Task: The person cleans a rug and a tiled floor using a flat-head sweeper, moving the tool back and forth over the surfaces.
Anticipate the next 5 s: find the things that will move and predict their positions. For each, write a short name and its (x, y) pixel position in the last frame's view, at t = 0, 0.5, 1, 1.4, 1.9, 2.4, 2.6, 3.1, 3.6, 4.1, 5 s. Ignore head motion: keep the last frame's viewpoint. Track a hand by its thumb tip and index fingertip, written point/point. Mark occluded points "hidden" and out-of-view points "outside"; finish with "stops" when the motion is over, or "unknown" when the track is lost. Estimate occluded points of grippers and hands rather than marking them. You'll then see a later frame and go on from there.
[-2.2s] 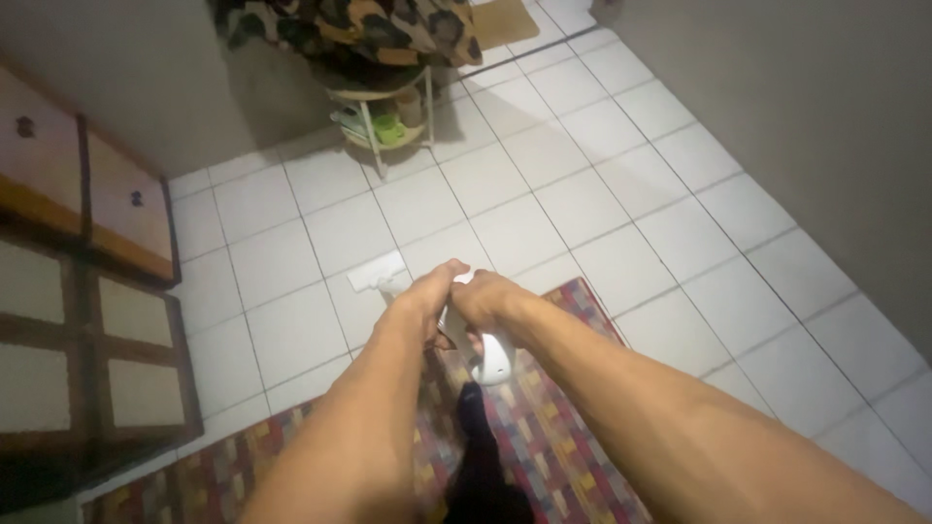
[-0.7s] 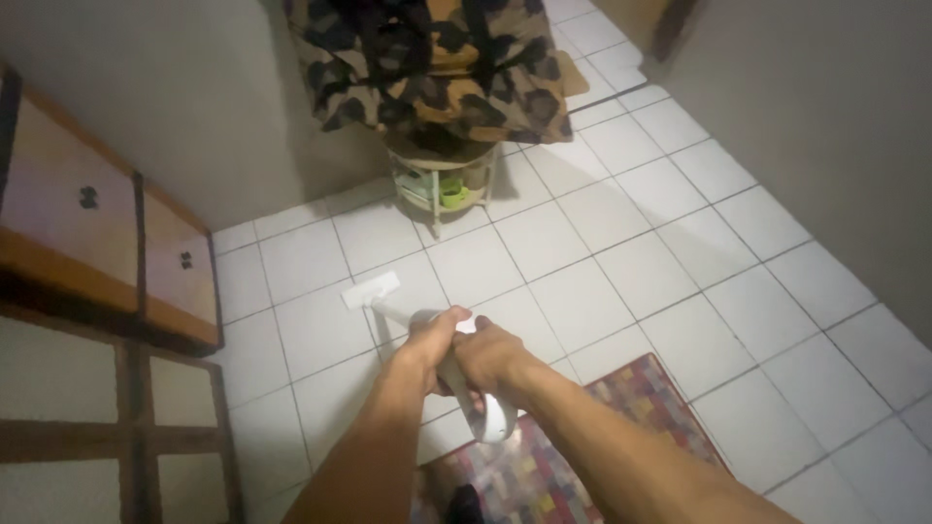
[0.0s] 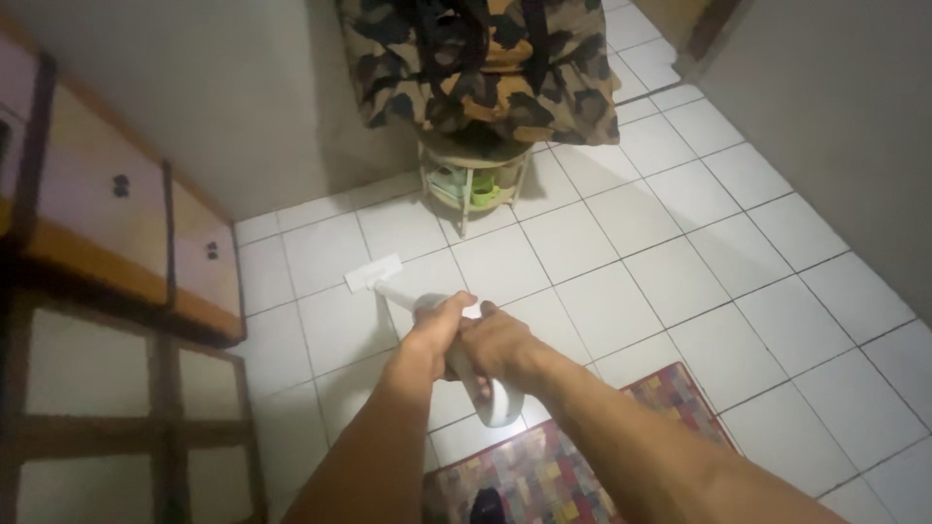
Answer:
white flat-head stick vacuum sweeper: (434, 323) (454, 426) (453, 468) (406, 409) (354, 328) (354, 317) (352, 336) (373, 433) (362, 447) (291, 355) (323, 396)
left hand: (469, 294)/(475, 321) (491, 373)/(504, 404) (487, 412)/(494, 435) (442, 373)/(447, 393) (390, 308)/(389, 327) (386, 294)/(386, 313) (385, 313)/(391, 338) (409, 385)/(422, 405) (398, 409)/(406, 426) (326, 336)/(332, 360) (354, 367)/(366, 387)
right hand: (469, 341)/(463, 332) (487, 427)/(487, 424) (483, 460)/(484, 465) (434, 440)/(433, 419) (369, 342)/(380, 341) (365, 359)/(375, 339) (373, 375)/(381, 356) (405, 442)/(404, 429) (388, 483)/(386, 447) (329, 422)/(323, 380) (348, 450)/(346, 415)

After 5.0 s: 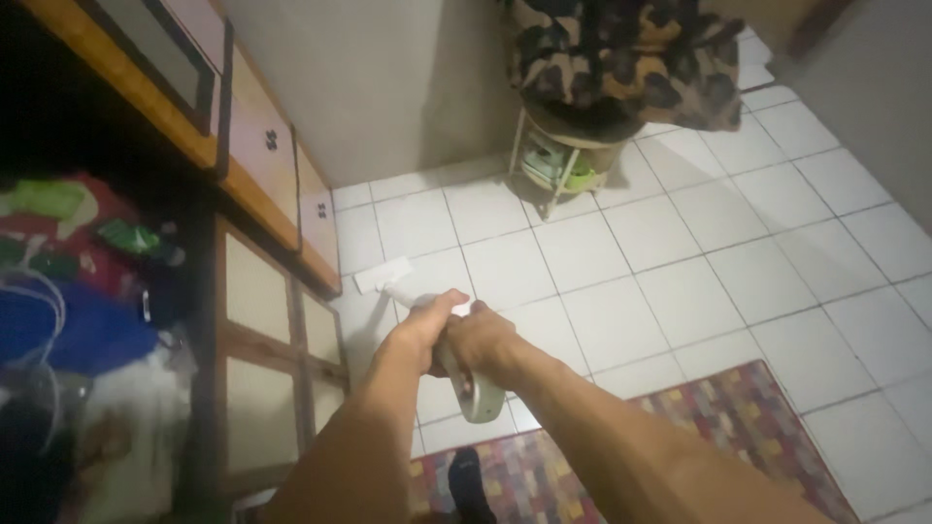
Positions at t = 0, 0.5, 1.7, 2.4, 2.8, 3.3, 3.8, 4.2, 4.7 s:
white flat-head stick vacuum sweeper: (433, 320) (461, 398) (423, 423) (521, 429) (596, 404) (612, 338) (641, 410) (699, 494) outside
left hand: (464, 296)/(465, 320) (491, 352)/(501, 378) (444, 367)/(448, 395) (509, 370)/(531, 401) (563, 348)/(595, 371) (560, 296)/(597, 303) (571, 377)/(591, 362) (624, 459)/(634, 437) (547, 493)/(560, 473)
right hand: (456, 366)/(450, 341) (477, 406)/(477, 407) (436, 420)/(451, 426) (537, 414)/(548, 433) (604, 380)/(620, 405) (608, 316)/(634, 340) (662, 393)/(682, 396) (731, 486)/(718, 470) outside/(588, 495)

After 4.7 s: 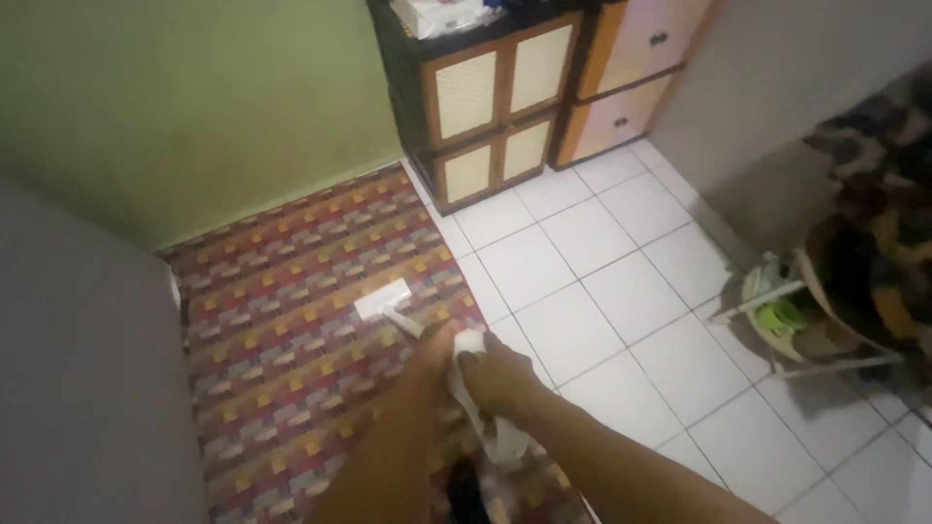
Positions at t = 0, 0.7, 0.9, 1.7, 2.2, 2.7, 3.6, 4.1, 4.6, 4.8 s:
white flat-head stick vacuum sweeper: (444, 352) (384, 246) (391, 259) (504, 455) (459, 407) (417, 283) (427, 269) (446, 276) (405, 202) (394, 179)
left hand: (463, 323)/(479, 338) (402, 225)/(415, 238) (408, 228)/(419, 241) (536, 417)/(536, 436) (490, 376)/(496, 390) (450, 278)/(444, 276) (457, 259)/(447, 263) (473, 248)/(483, 266) (434, 181)/(442, 201) (423, 165)/(432, 182)
right hand: (459, 351)/(474, 337) (402, 261)/(417, 256) (406, 261)/(428, 256) (539, 458)/(548, 449) (475, 416)/(480, 409) (438, 303)/(453, 296) (456, 303)/(455, 288) (457, 274)/(464, 277) (421, 192)/(440, 202) (410, 172)/(429, 183)

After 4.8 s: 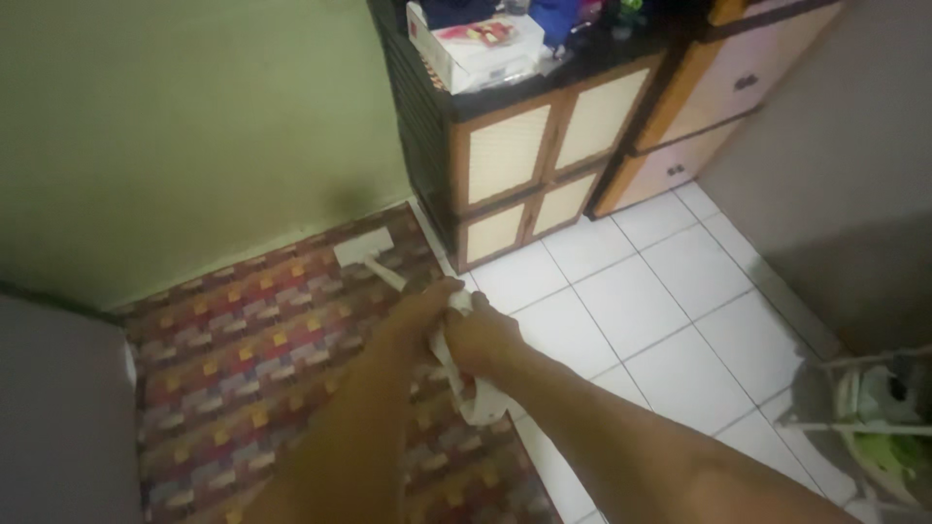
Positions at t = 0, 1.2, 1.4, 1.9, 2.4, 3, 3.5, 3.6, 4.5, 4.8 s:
white flat-head stick vacuum sweeper: (425, 303) (522, 500) (492, 479) (387, 357) (365, 356) outside outside (402, 502) (303, 381) (317, 479)
left hand: (461, 281)/(470, 296) (538, 416)/(533, 419) (513, 401)/(512, 407) (429, 323)/(439, 338) unknown
right hand: (450, 306)/(470, 308) (557, 480)/(563, 510) (526, 477)/(526, 505) (424, 364)/(424, 355) (402, 369)/(426, 350) outside outside (455, 523)/(434, 486) (353, 429)/(350, 409) (376, 517)/(371, 483)

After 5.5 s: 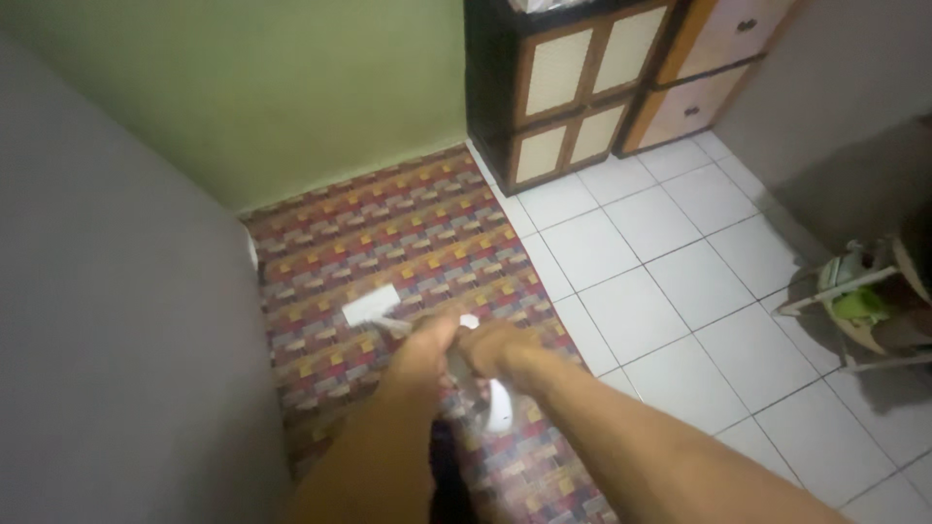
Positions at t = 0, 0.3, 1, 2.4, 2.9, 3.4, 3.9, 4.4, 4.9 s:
white flat-head stick vacuum sweeper: (437, 345) (404, 299) (363, 219) (368, 327) (310, 237) (330, 285) (380, 425) (392, 442) (352, 354)
right hand: (465, 336)/(462, 347) (429, 305)/(431, 317) (401, 273)/(405, 276) (391, 332)/(394, 341) (335, 264)/(343, 270) (365, 324)/(368, 318) (401, 405)/(402, 423) (418, 430)/(426, 443) (383, 391)/(384, 377)

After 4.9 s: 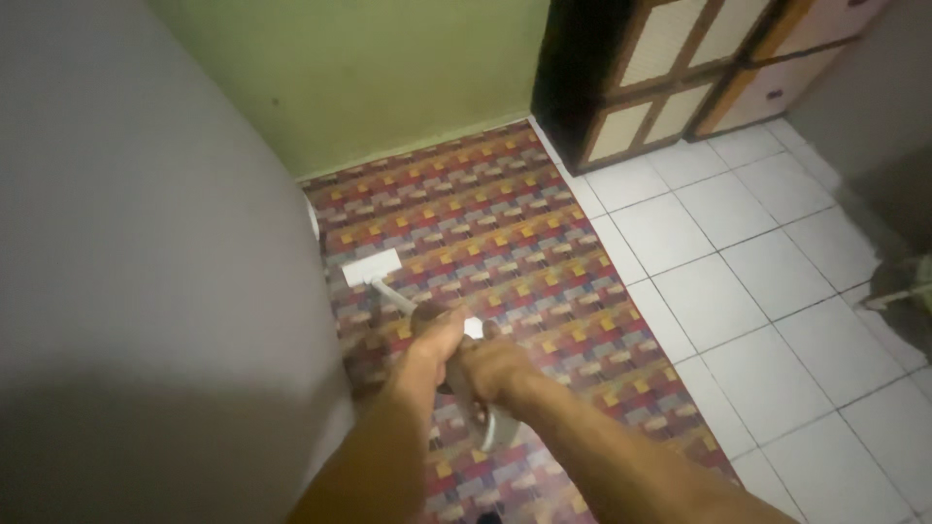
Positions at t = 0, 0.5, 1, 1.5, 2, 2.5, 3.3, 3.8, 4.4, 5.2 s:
white flat-head stick vacuum sweeper: (434, 326) (430, 357) outside outside (435, 424) (437, 437) outside outside outside outside
left hand: (467, 307)/(473, 317) (467, 339)/(468, 349) (502, 473)/(504, 485) (500, 518)/(494, 523) (468, 414)/(440, 404) (489, 416)/(475, 418) outside outside outside outside
right hand: (470, 365)/(466, 350) (467, 390)/(459, 386) outside outside (468, 461)/(484, 451) (480, 458)/(485, 449) outside outside outside outside

